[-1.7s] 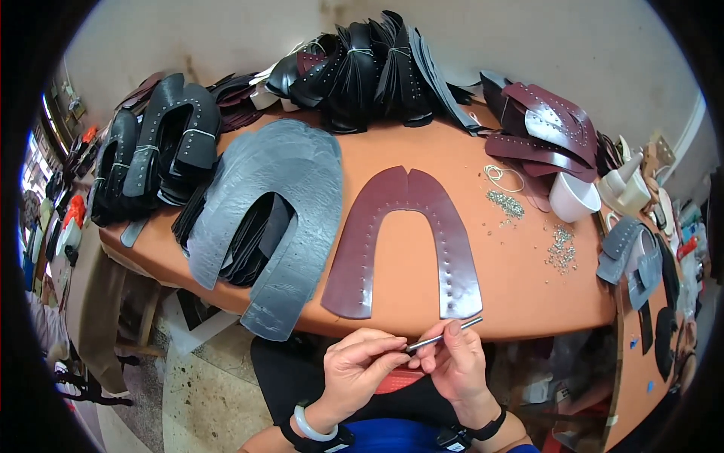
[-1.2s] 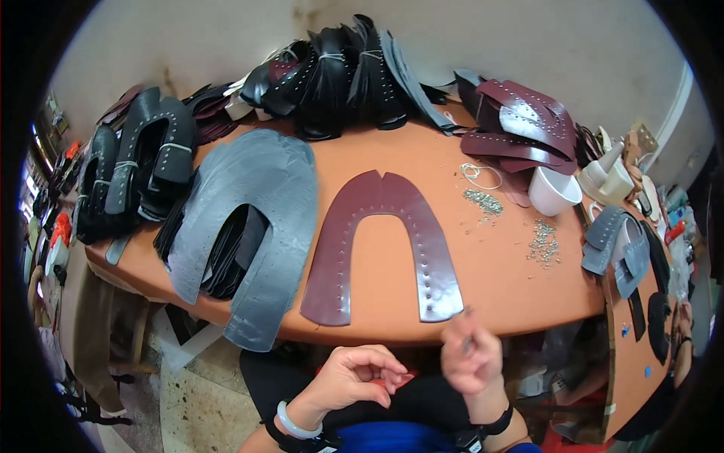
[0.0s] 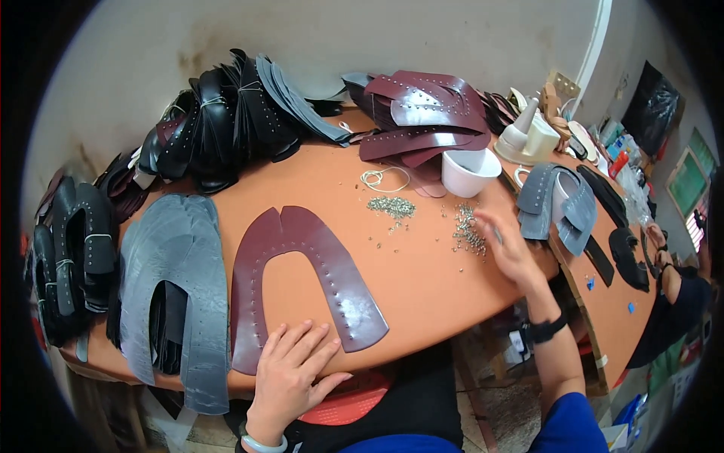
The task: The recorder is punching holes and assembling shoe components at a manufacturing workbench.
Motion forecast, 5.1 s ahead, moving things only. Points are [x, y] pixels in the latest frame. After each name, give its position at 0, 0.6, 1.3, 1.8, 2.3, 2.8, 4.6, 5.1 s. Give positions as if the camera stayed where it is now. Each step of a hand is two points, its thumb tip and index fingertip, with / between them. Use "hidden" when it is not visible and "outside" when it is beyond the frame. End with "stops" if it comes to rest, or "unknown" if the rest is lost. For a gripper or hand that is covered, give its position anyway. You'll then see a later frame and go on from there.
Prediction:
metal punch rod: [497, 233] [482, 246] [498, 253] [341, 353] [171, 319] [182, 330] [177, 334] [173, 337]
pile of silver rivets: [468, 230] [463, 225] [467, 241] [467, 241] [459, 240] [462, 238] [432, 244] [450, 259]
left hand: [346, 377]/[334, 344] [347, 377]/[335, 342] [347, 381]/[335, 350] [349, 369]/[367, 366] [185, 328]/[196, 319] [193, 335]/[202, 327] [191, 339]/[200, 329] [187, 340]/[196, 329]
right hand: [484, 227]/[475, 215] [473, 248]/[469, 240] [489, 264]/[481, 232] [392, 367]/[352, 340] [467, 241]/[470, 219] [465, 210]/[456, 201] [430, 260]/[420, 225] [475, 267]/[473, 221]

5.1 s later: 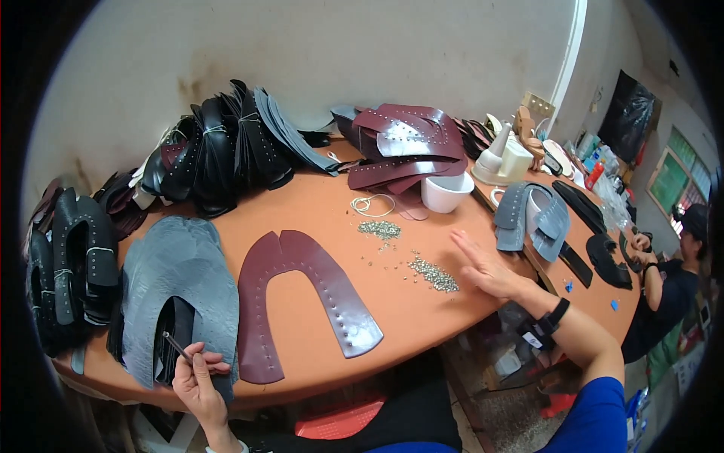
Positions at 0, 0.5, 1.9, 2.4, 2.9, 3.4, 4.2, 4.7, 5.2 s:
metal punch rod: [179, 350] [243, 338] [316, 326] [360, 337] [460, 293] [442, 300] [376, 323] [374, 331] [375, 335]
pile of silver rivets: [433, 274] [422, 273] [413, 281] stops
left hand: [193, 353]/[201, 343] [252, 346]/[258, 338] [318, 336]/[321, 327] [352, 362]/[346, 343] [343, 371]/[340, 359] [345, 372]/[343, 362] [351, 372]/[349, 361] stops
right hand: [457, 279]/[453, 239] [417, 301]/[422, 251] [426, 257]/[417, 235] [369, 359]/[352, 330] [452, 289]/[443, 295] [430, 299]/[431, 300] [361, 326]/[363, 330] [357, 332]/[361, 335] [357, 335]/[360, 338]

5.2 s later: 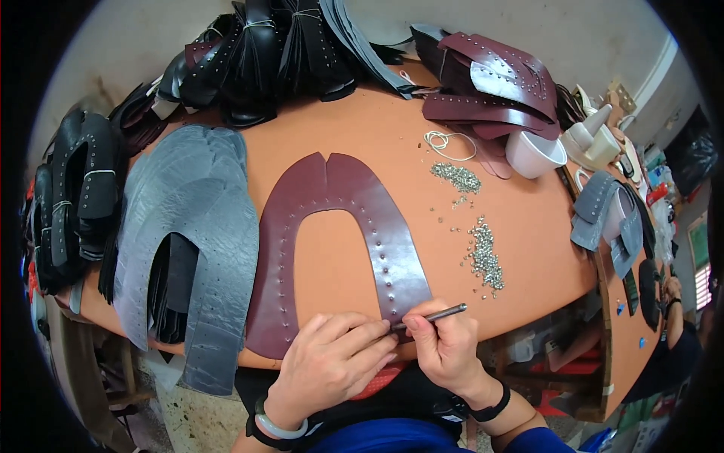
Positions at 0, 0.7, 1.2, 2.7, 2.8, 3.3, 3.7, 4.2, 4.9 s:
metal punch rod: [430, 318] [436, 328] [424, 328] [439, 295] [440, 295] [440, 295] [551, 278] [546, 268] [546, 265]
small silver rivet: hidden hidden hidden hidden hidden hidden hidden [365, 358] [392, 378]
left hand: [387, 357]/[390, 341] [389, 358]/[391, 341] [388, 355]/[387, 345] [393, 337]/[385, 326] [394, 334]/[389, 326] [385, 325]/[386, 318] [362, 353]/[361, 350] [348, 357]/[368, 355] [386, 380]/[393, 378]
right hand: [408, 314]/[410, 317] [405, 320]/[411, 323] [395, 326]/[402, 324] [425, 285]/[424, 301] [429, 286]/[425, 302] [434, 290]/[425, 302] [553, 267]/[541, 271] [556, 273]/[555, 255] [403, 379]/[406, 374]

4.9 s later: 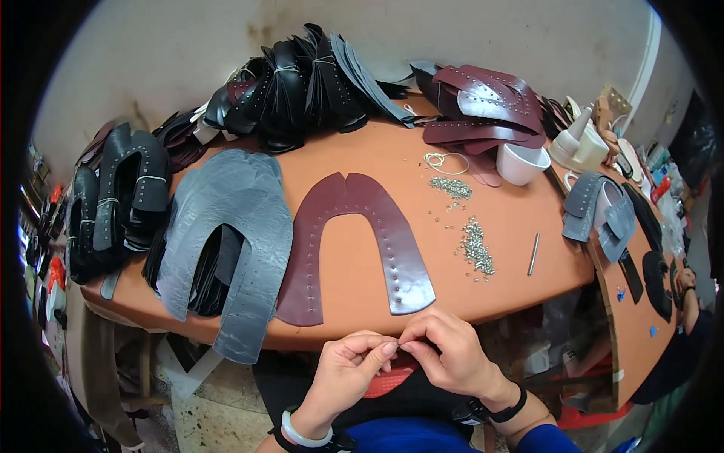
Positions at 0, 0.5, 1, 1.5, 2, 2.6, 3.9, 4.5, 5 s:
small silver rivet: [397, 344] [370, 320] [365, 294] [392, 295] [402, 299] [403, 297] hidden hidden hidden
left hand: [392, 347]/[399, 348] [367, 323]/[371, 322] [360, 296]/[367, 293] [381, 305]/[390, 294] [386, 309]/[397, 298] [379, 303]/[386, 280] [376, 305]/[381, 283] [381, 305]/[383, 293] [397, 332]/[396, 306]
right hand: [406, 345]/[407, 337] [576, 295]/[576, 295] [605, 315]/[612, 315] [626, 299]/[626, 297] [424, 307]/[425, 297] [415, 297]/[413, 291] [414, 326]/[409, 315] [457, 284]/[454, 277] [476, 278]/[478, 273]

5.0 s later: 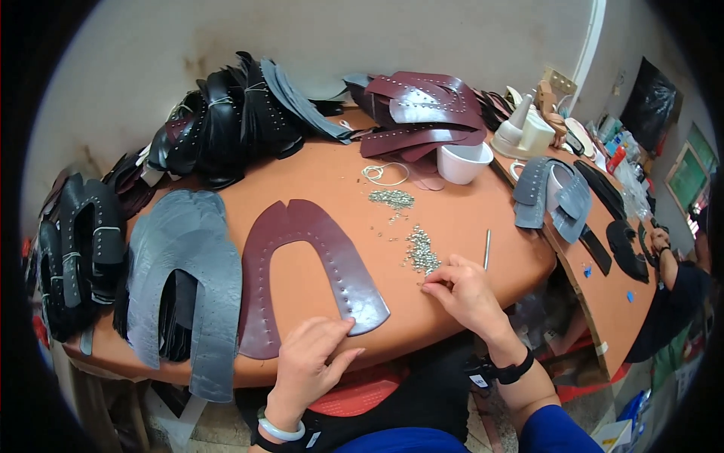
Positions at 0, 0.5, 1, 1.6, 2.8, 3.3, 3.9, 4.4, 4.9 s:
left hand: [358, 350]/[351, 326] [355, 351]/[352, 336] [358, 352]/[355, 337] [359, 356]/[357, 340] [358, 366]/[360, 334] stops
right hand: [430, 285]/[431, 279] [353, 305]/[355, 303] [357, 307]/[361, 304] [354, 309]/[363, 305] [347, 306]/[351, 298] [347, 307]/[354, 299] [350, 298]/[355, 298] [360, 304]/[361, 299] [360, 306]/[362, 303]

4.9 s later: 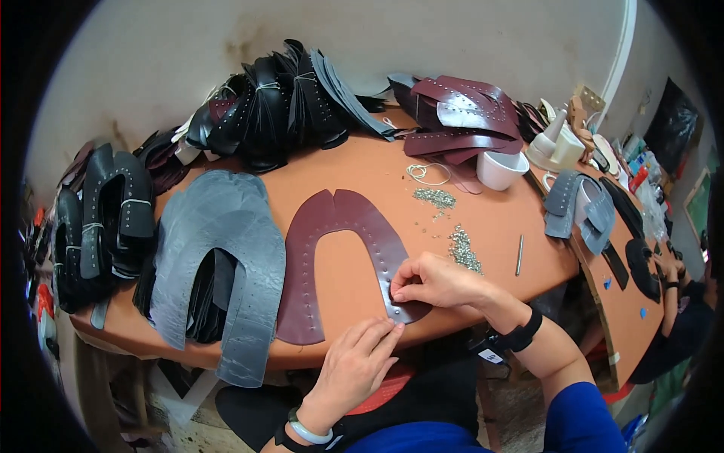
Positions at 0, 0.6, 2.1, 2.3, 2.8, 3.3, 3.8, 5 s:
white tape roll: [550, 180] [550, 180] [550, 180] [550, 180] [550, 165] [550, 152] [563, 167] [375, 375]
left hand: [393, 360]/[402, 325] [394, 363]/[401, 328] [391, 359]/[399, 326] [394, 364]/[401, 329] [357, 337]/[348, 345] [363, 340]/[359, 328] [380, 348]/[378, 335] [369, 389]/[385, 394]
right hand: [399, 298]/[400, 296] [391, 298]/[401, 286] [469, 235]/[464, 231] [526, 244]/[531, 246] [536, 182]/[539, 183] [545, 160]/[545, 153] [564, 188]/[559, 172] [460, 335]/[456, 331]

